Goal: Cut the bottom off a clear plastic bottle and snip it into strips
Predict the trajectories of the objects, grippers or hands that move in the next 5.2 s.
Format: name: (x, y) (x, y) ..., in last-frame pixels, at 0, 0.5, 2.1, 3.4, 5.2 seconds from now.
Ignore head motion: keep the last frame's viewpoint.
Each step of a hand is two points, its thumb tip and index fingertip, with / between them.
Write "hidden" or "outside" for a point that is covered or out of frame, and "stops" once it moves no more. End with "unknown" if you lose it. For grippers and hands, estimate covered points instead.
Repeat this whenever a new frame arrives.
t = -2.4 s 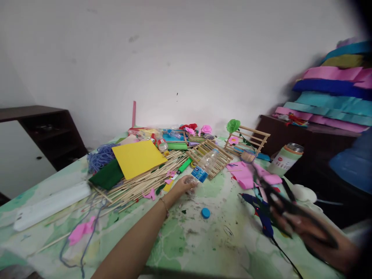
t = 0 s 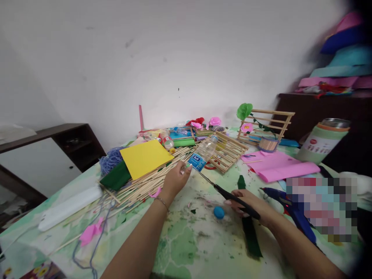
clear plastic bottle with blue label: (201, 156) (198, 154) (180, 145) (186, 146) (185, 144)
black-handled scissors: (227, 195) (228, 193) (190, 172) hidden (185, 178)
left hand: (190, 165)/(187, 170) (188, 163)/(186, 167) (186, 168)/(172, 158) (191, 168)/(178, 158) (180, 159)/(186, 161)
right hand: (223, 200)/(237, 206) (223, 201)/(237, 203) (179, 185)/(173, 178) (204, 164)/(208, 160) unknown

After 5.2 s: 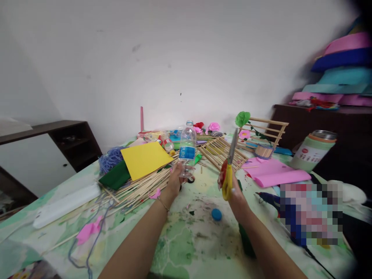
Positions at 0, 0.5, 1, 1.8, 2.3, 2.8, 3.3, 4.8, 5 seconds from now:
clear plastic bottle with blue label: (187, 147) (184, 145) (191, 149) (197, 150) (200, 152) (201, 153) (206, 166) (201, 154) (204, 154)
yellow and red handled scissors: hidden (229, 181) (215, 195) (217, 196) (219, 198) (222, 199) (216, 198) (218, 198) (219, 196)
left hand: (182, 161)/(186, 163) (183, 162)/(183, 163) (179, 163)/(177, 157) (187, 167)/(179, 159) (190, 170)/(181, 162) (191, 171)/(182, 163) (195, 182)/(189, 166) (185, 169)/(184, 160) (186, 168)/(186, 157)

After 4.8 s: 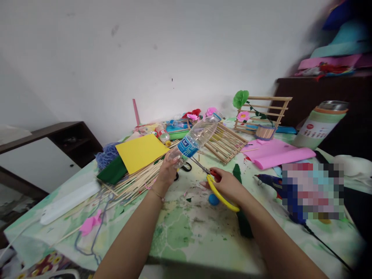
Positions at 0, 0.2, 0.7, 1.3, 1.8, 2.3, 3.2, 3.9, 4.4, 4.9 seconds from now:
clear plastic bottle with blue label: (194, 140) (196, 140) (179, 130) (190, 139) (194, 141) (199, 141) (200, 141) stops
left hand: (177, 158)/(177, 148) (178, 157)/(179, 146) (161, 146)/(173, 149) (171, 149)/(174, 151) (174, 149)/(176, 153) (180, 151)/(183, 156) (178, 152)/(184, 157) unknown
right hand: (203, 184)/(206, 175) (204, 183)/(208, 178) (205, 178)/(211, 178) (201, 187)/(202, 181) (199, 186)/(203, 186) (199, 183)/(204, 182) (199, 185)/(204, 183) (200, 186)/(205, 183) (200, 183)/(204, 184) (199, 181)/(202, 181)

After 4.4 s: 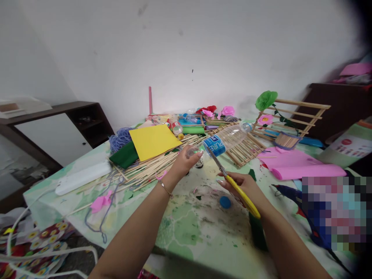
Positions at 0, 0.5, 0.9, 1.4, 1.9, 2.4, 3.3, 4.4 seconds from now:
clear plastic bottle with blue label: (221, 141) (224, 141) (224, 140) (226, 146) (225, 143) (225, 141) (226, 145) (227, 147)
left hand: (202, 151)/(198, 150) (205, 156)/(198, 150) (206, 158)/(197, 148) (208, 159)/(200, 152) (207, 158)/(199, 149) (207, 161)/(198, 147) (209, 161)/(200, 149) (210, 166)/(201, 148)

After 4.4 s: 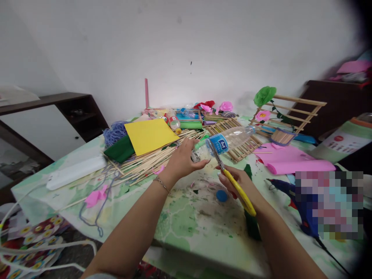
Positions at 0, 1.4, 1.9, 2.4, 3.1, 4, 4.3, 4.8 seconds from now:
clear plastic bottle with blue label: (226, 142) (223, 136) (226, 131) (228, 131) (229, 135) (229, 137) (228, 135) (227, 139)
yellow and red handled scissors: (229, 176) (231, 175) (231, 173) (231, 174) (234, 175) (235, 174) stops
left hand: (208, 160)/(199, 143) (206, 156)/(200, 138) (195, 138)/(198, 138) (203, 144)/(197, 134) (205, 150)/(197, 137) (206, 156)/(199, 136) (207, 158)/(201, 138) (206, 159)/(202, 139)
right hand: (215, 177)/(216, 175) (216, 175)/(219, 179) (216, 174)/(218, 173) (218, 172)/(217, 172) (220, 171)/(221, 177) (220, 171)/(225, 180) (222, 171)/(228, 180) (222, 172)/(235, 183)

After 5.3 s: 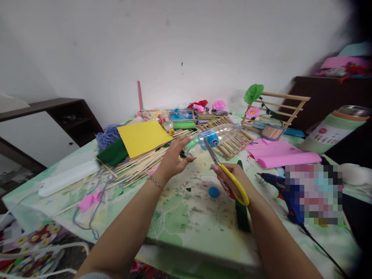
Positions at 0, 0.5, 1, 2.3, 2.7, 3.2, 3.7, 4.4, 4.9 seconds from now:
clear plastic bottle with blue label: (215, 138) (214, 137) (215, 135) (217, 131) (215, 135) (206, 149) (211, 163) (222, 148) (191, 102)
yellow and red handled scissors: (225, 170) (224, 169) (224, 170) (226, 171) (223, 168) (238, 158) (234, 162) (234, 148) (210, 105)
clear plastic bottle bottom: hidden hidden hidden hidden hidden (181, 150) (187, 154) (142, 134) (161, 138)
left hand: (195, 158)/(193, 139) (194, 157)/(195, 140) (194, 157)/(195, 141) (192, 157)/(201, 149) (194, 156)/(195, 144) (177, 139)/(190, 143) (181, 140)/(196, 147) (142, 129)/(154, 129) (152, 132)/(163, 130)
right hand: (210, 167)/(225, 179) (209, 167)/(225, 179) (209, 169)/(223, 179) (213, 164)/(218, 179) (210, 165)/(222, 178) (229, 150)/(227, 160) (219, 161)/(224, 151) (228, 152)/(232, 139) (201, 100)/(203, 106)

